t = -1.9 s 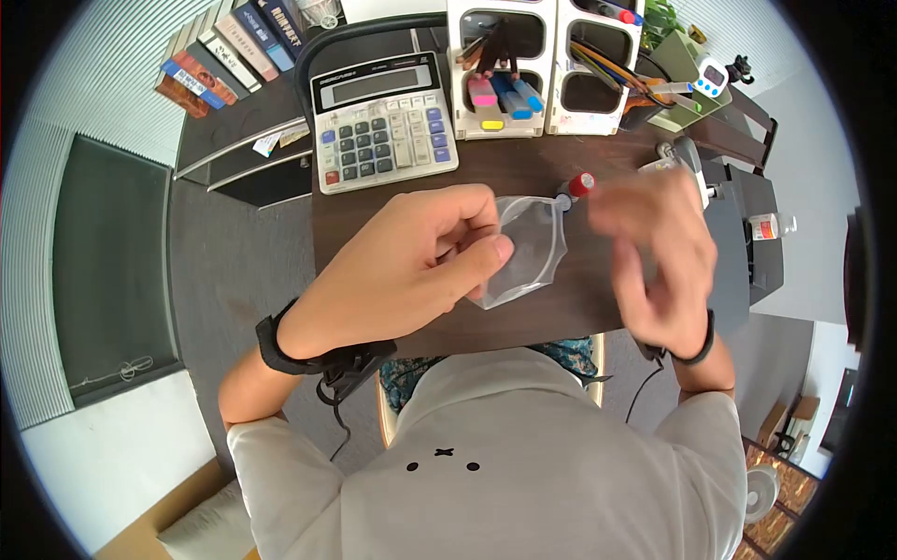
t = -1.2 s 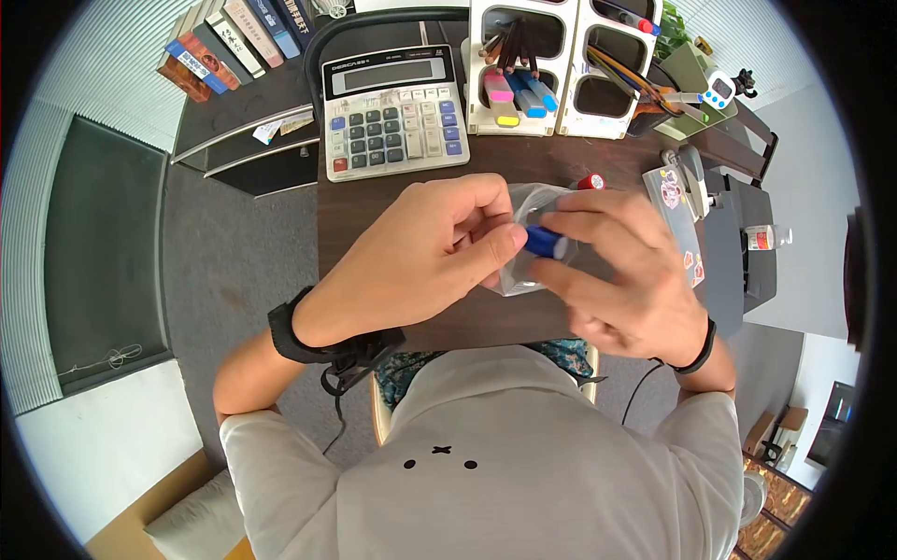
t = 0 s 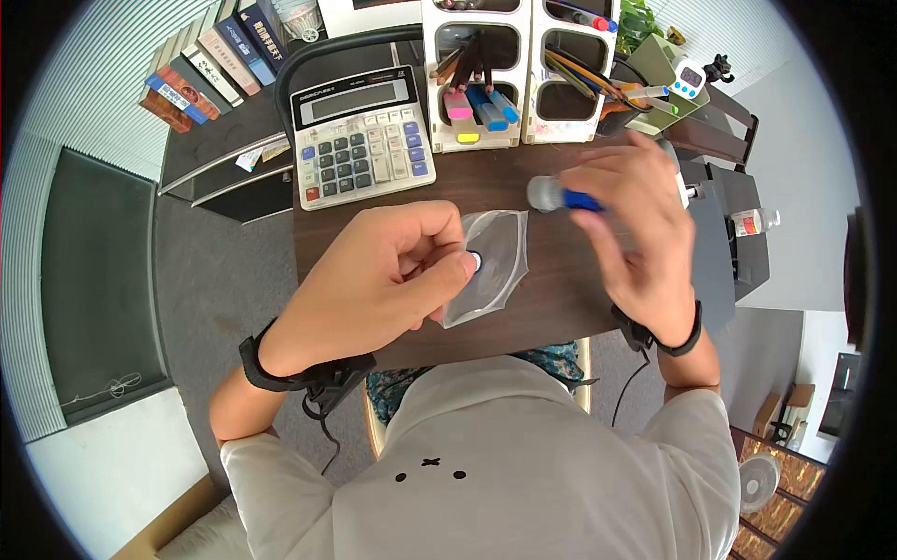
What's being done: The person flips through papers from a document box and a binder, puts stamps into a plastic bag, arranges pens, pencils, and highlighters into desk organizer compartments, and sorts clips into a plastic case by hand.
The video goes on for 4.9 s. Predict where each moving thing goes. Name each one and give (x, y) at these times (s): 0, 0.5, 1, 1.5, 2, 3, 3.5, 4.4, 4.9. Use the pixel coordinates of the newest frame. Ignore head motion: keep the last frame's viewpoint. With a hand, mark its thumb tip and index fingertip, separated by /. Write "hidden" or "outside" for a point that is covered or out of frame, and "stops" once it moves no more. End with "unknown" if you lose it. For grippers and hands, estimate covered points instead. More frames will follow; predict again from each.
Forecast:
clear zip plastic bag: (486, 266) (494, 278) (499, 279) (502, 276) (493, 284) (510, 300) (500, 238) (506, 245) (499, 240)
blue-capped stamp: (474, 262) (485, 269) (486, 281) hidden hidden (514, 305) (519, 254) (509, 256) (509, 250)
blue-capped stamp: (563, 196) (504, 249) (509, 250) (520, 243) (496, 260) (507, 273) (505, 239) hidden hidden
red-capped stamp: (553, 194) (553, 194) (553, 194) (539, 299) (481, 309) (487, 310) (492, 253) stops
left hand: (467, 265)/(450, 275) (485, 271)/(465, 284) (488, 268)/(460, 284) (499, 267)/(470, 283) (491, 271)/(460, 289) (499, 281)/(458, 282) (494, 274)/(496, 218) (496, 236)/(493, 227) (472, 226)/(460, 223)
right hand: (566, 228)/(562, 196) (536, 278)/(531, 248) (568, 208)/(561, 169) (537, 315)/(544, 270) (535, 281)/(512, 258) (544, 256)/(538, 246) (569, 223)/(554, 207) (542, 233)/(543, 199) (553, 224)/(561, 193)

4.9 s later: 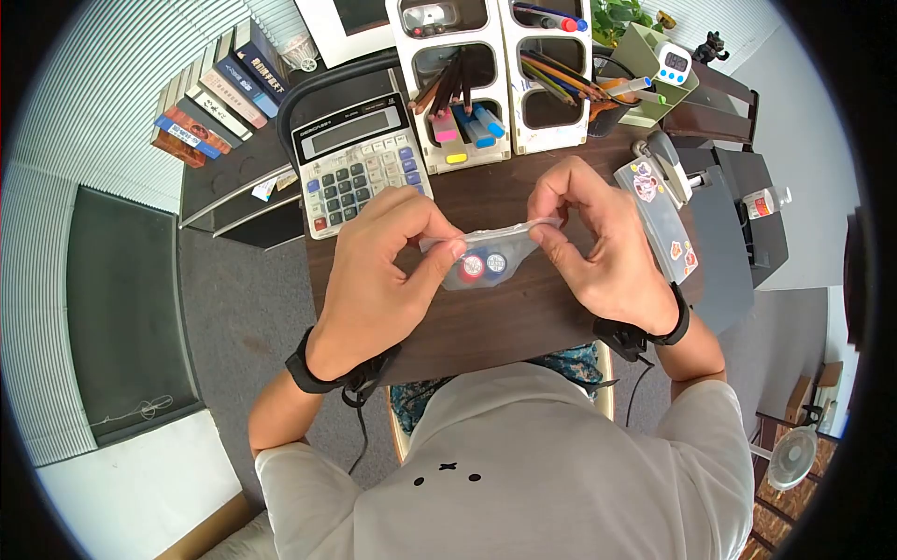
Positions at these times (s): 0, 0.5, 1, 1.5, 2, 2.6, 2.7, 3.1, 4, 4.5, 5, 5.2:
clear zip plastic bag: (485, 256) (482, 249) (488, 249) (487, 249) (488, 256) (490, 240) (492, 238) (505, 240) (508, 234) (522, 222) (544, 190) (537, 196)
blue-capped stamp: (495, 265) (491, 258) (493, 256) (493, 253) (494, 259) (506, 250) (508, 246) hidden hidden hidden (537, 236) (535, 242)
blue-capped stamp: hidden hidden hidden hidden hidden (469, 243) (473, 241) (526, 238) (531, 233) (537, 234) (560, 208) (555, 208)
red-capped stamp: (472, 266) (465, 260) (468, 262) (471, 264) (473, 266) (484, 255) (486, 250) (505, 250) (511, 244) (515, 227) (512, 194) (503, 196)
red-capped stamp: hidden hidden hidden hidden hidden hidden hidden hidden hidden (520, 270) (543, 259) (538, 262)
left hand: (458, 246)/(447, 244) (435, 240)/(425, 239) (471, 245)/(462, 232) (479, 241)/(468, 238) (453, 251)/(462, 240) (367, 210)/(363, 180) (302, 170)/(297, 149) (301, 158)/(303, 158) (452, 261)/(454, 202) (508, 242)/(505, 206) (546, 239)/(533, 187) (541, 231)/(531, 187)
right hand: (539, 235)/(539, 205) (548, 227)/(550, 197) (511, 230)/(496, 194) (516, 232)/(507, 198) (548, 228)/(540, 216) (562, 226)/(553, 205) (559, 229)/(547, 207) (552, 238)/(554, 224) (561, 222)/(558, 211) (533, 249)/(534, 212) (549, 247)/(548, 169) (550, 249)/(546, 176)

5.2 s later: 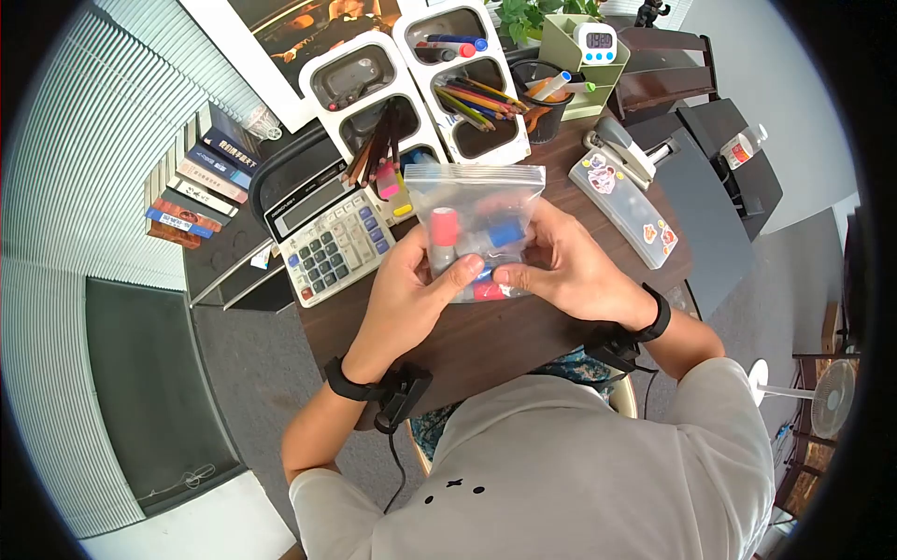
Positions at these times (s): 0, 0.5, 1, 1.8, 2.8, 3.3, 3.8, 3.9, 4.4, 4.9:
clear zip plastic bag: (475, 230) (477, 235) (471, 235) (463, 250) (495, 266) (513, 280) (616, 217) (613, 214) (594, 212) (594, 212)
blue-capped stamp: (482, 273) (488, 272) (470, 273) (464, 284) (501, 299) (564, 270) (610, 247) (611, 246) (605, 239) (605, 239)
blue-capped stamp: (495, 237) (499, 239) (490, 240) (481, 260) (513, 280) (579, 252) (631, 229) (625, 229) (613, 223) (613, 223)
red-capped stamp: (443, 238) (448, 248) (446, 258) (443, 273) (472, 297) (542, 258) (594, 228) (591, 227) (581, 219) (581, 219)
red-capped stamp: (489, 291) (496, 283) (478, 287) (471, 295) (504, 313) (521, 321) (613, 265) (614, 262) hidden hidden
translucent plastic case with stickers: (624, 209) (624, 209) (624, 209) (563, 225) (492, 209) (492, 209) (499, 213) (497, 217) (472, 277) (469, 278)
left hand: (482, 264)/(470, 222) (479, 259)/(475, 231) (456, 238)/(463, 241) (428, 237)/(447, 233) (465, 255)/(478, 244) (494, 302)/(497, 272) (470, 282)/(463, 213) (465, 281)/(459, 213) (428, 322)/(427, 264) (426, 323)/(418, 261)
right hand: (499, 277)/(480, 208) (509, 257)/(497, 224) (592, 226)/(597, 192) (597, 261)/(595, 224) (532, 261)/(526, 240) (536, 279)/(534, 237) (636, 212)/(649, 157) (633, 211)/(645, 151) (536, 288)/(502, 244) (533, 278)/(504, 245)

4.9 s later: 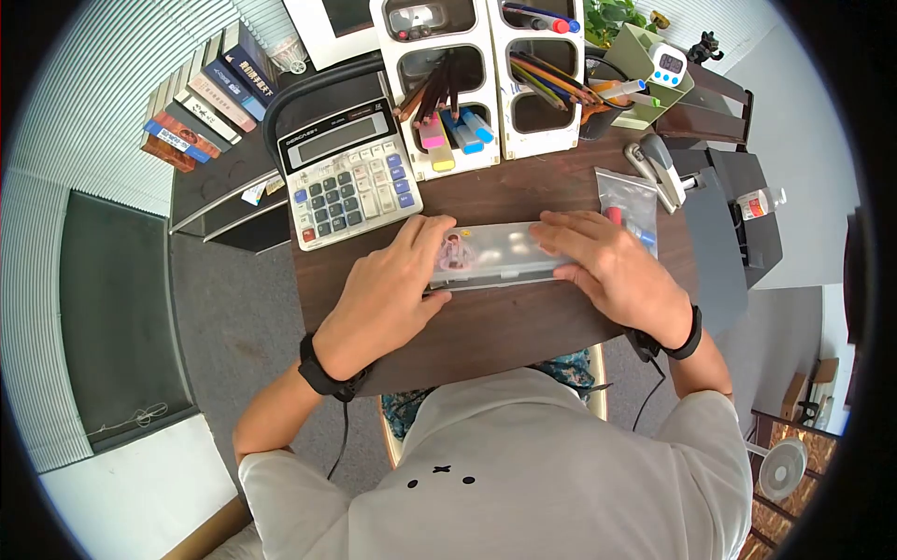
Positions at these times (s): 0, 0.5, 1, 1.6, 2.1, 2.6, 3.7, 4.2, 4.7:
clear zip plastic bag: (628, 213) (628, 213) (628, 213) (628, 213) (628, 213) (628, 224) (617, 225) (617, 245) (618, 276)
blue-capped stamp: (635, 249) (635, 249) (635, 249) (635, 249) (635, 249) (630, 248) (622, 251) (619, 263) hidden
red-capped stamp: (614, 217) (614, 217) (614, 217) (614, 217) (614, 217) (613, 233) (603, 238) (604, 250) (602, 277)
translucent plastic case with stickers: (500, 255) (499, 260) (508, 263) (509, 254) (545, 233) (563, 226) (567, 236) (563, 253) (562, 280)
left hand: (440, 293)/(449, 224) (463, 301)/(465, 234) (465, 308)/(471, 247) (454, 300)/(464, 238) (492, 279)/(498, 215) (557, 281)/(540, 212) (555, 274)/(564, 231) (547, 274)/(558, 240) (535, 286)/(567, 249)
right hand: (564, 269)/(545, 229) (555, 288)/(541, 253) (553, 285)/(547, 258) (661, 192)/(676, 174) (664, 204)/(678, 186) (645, 259)/(657, 236) (643, 260)/(645, 233) (639, 266)/(646, 241) (634, 277)/(644, 251)

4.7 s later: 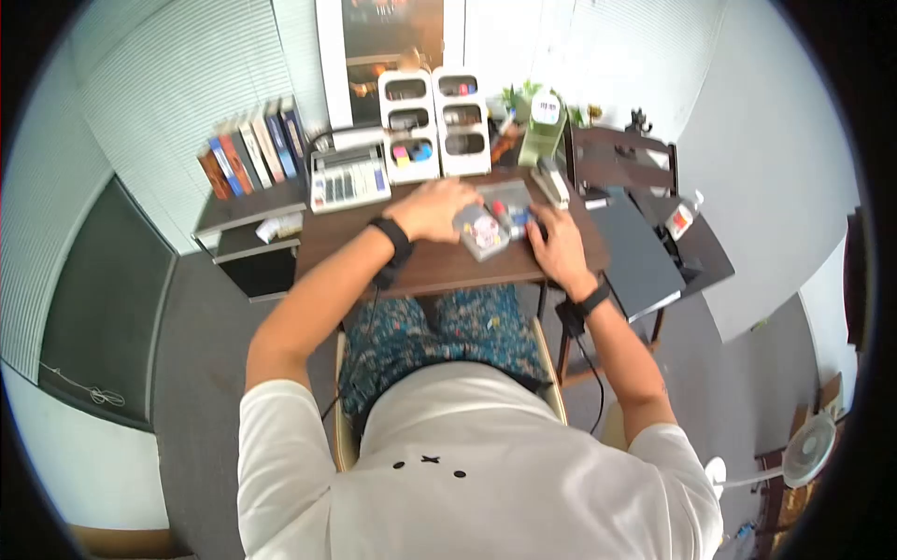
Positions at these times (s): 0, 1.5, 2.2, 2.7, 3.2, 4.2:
translucent plastic case with stickers: (476, 227) (427, 239) stops
left hand: (458, 233)/(476, 204) (404, 261)/(403, 226) (404, 266)/(402, 230) (405, 266)/(401, 230) (433, 242)/(409, 218) (397, 240)/(400, 221)
right hand: (531, 223)/(536, 207) (449, 255)/(445, 220) (447, 256)/(443, 225) (444, 259)/(446, 222) (451, 248)/(440, 231) (456, 227)/(462, 201)

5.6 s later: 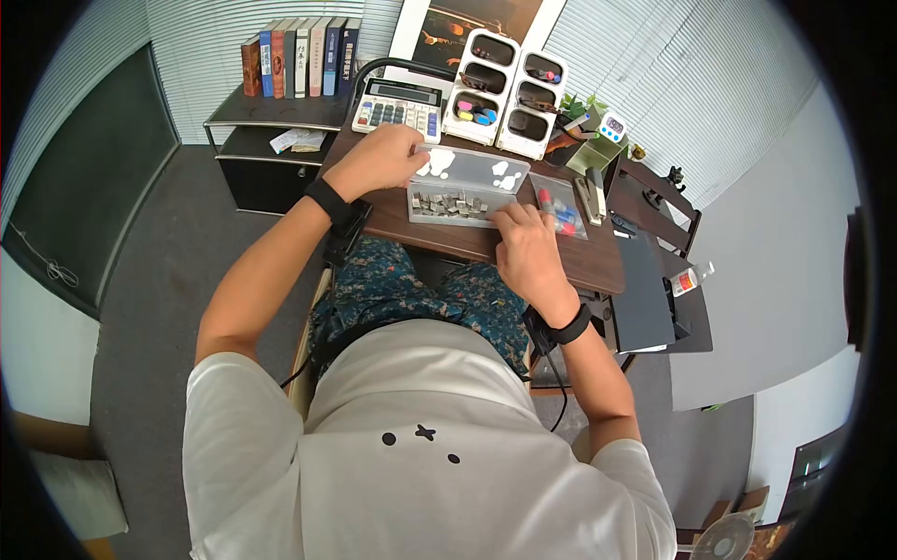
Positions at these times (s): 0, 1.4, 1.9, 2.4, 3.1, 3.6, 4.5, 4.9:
translucent plastic case with stickers: (464, 190) (472, 192) (480, 198) (473, 196) (488, 213) (480, 210) (473, 205) (473, 205)
left hand: (426, 156)/(411, 163) (434, 159)/(423, 162) (440, 167)/(432, 166) (442, 167)/(439, 164) (460, 204)/(470, 191) (457, 221)/(482, 204) (431, 215)/(457, 180) (426, 216)/(451, 181)
right hand: (511, 242)/(495, 217) (459, 256)/(466, 208) (442, 250)/(452, 202) (503, 225)/(499, 207) (570, 203)/(568, 195) (514, 237)/(523, 218) (593, 215)/(588, 213) (595, 216)/(593, 215)

